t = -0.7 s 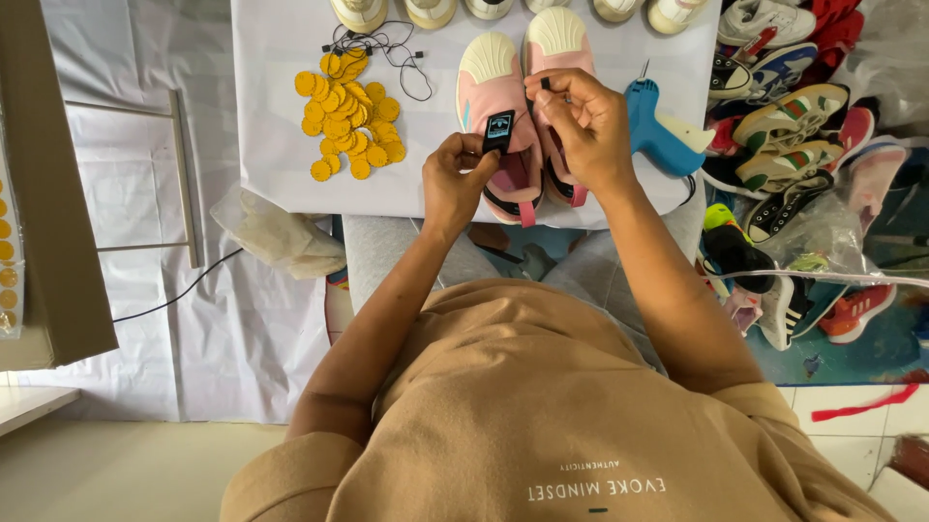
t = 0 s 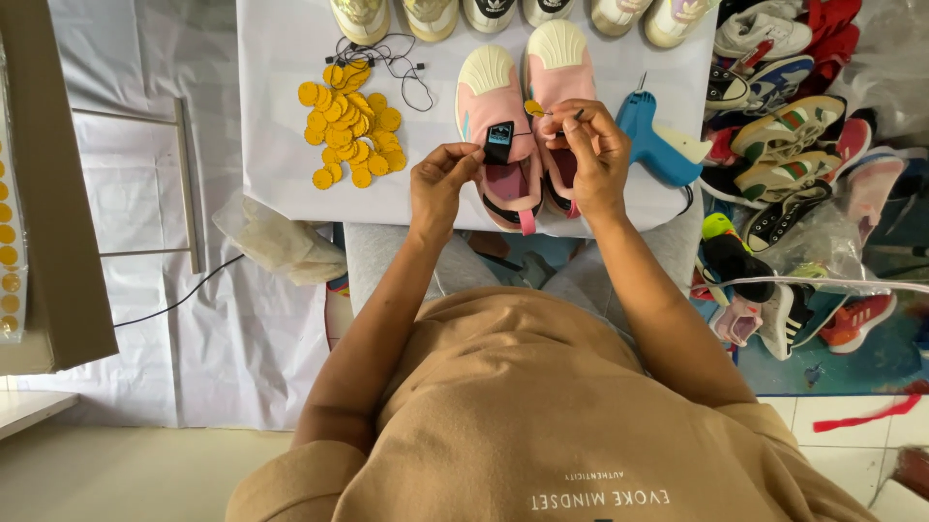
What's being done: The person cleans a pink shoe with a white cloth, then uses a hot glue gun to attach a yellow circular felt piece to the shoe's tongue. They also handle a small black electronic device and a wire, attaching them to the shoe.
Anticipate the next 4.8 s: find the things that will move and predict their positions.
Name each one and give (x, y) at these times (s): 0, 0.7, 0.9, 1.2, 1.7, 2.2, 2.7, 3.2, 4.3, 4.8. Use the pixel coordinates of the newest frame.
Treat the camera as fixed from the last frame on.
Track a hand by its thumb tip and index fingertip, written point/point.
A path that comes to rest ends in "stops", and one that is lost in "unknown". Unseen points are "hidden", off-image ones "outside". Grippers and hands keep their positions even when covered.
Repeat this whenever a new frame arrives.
yellow round tag with black string: (533, 109) (510, 109) (512, 116) (514, 119) (511, 112) (504, 112) (486, 113) (491, 118) stops
left hand: (476, 158)/(478, 150) (467, 156)/(464, 146) (468, 153)/(478, 134) (478, 132)/(493, 131) (500, 118)/(499, 122) (491, 119)/(497, 125) (475, 119)/(479, 117) (476, 125)/(478, 112) (500, 119)/(498, 97) (480, 134)/(493, 115)
right hand: (568, 122)/(559, 116) (515, 100)/(498, 98) (530, 116)/(516, 107) (543, 125)/(526, 124) (536, 137)/(521, 136) (513, 126)/(513, 124) (532, 129)/(532, 112) (510, 143)/(505, 122) (543, 151)/(543, 149) (534, 176)/(528, 168)

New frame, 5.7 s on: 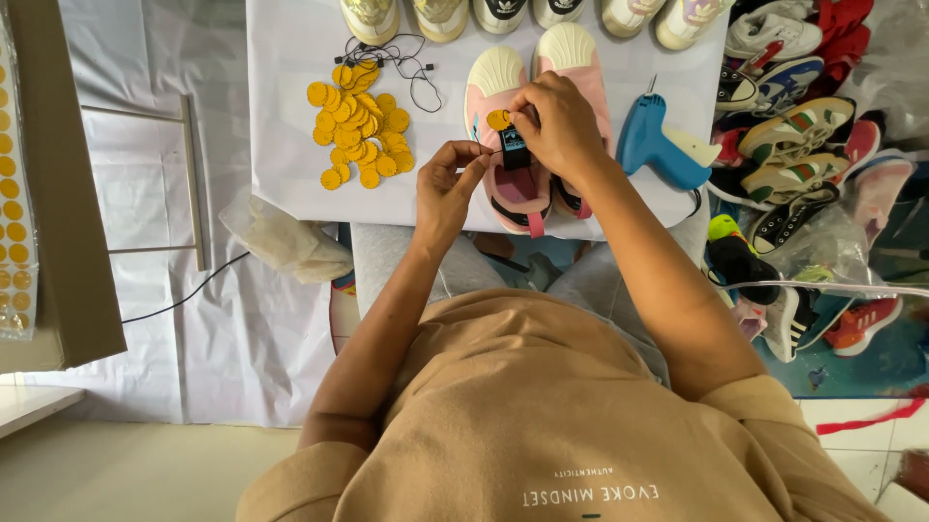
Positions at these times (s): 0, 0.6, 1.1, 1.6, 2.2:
yellow round tag with black string: (499, 120) (533, 116) (525, 111) (526, 121) hidden
left hand: (486, 162)/(487, 153) (485, 154)/(484, 146) (484, 137)/(486, 123) (517, 136)/(523, 125) (488, 145)/(490, 113)
right hand: (517, 117)/(518, 114) (550, 117)/(545, 109) (539, 112)/(532, 101) (535, 118)/(525, 111) (546, 145)/(536, 135)

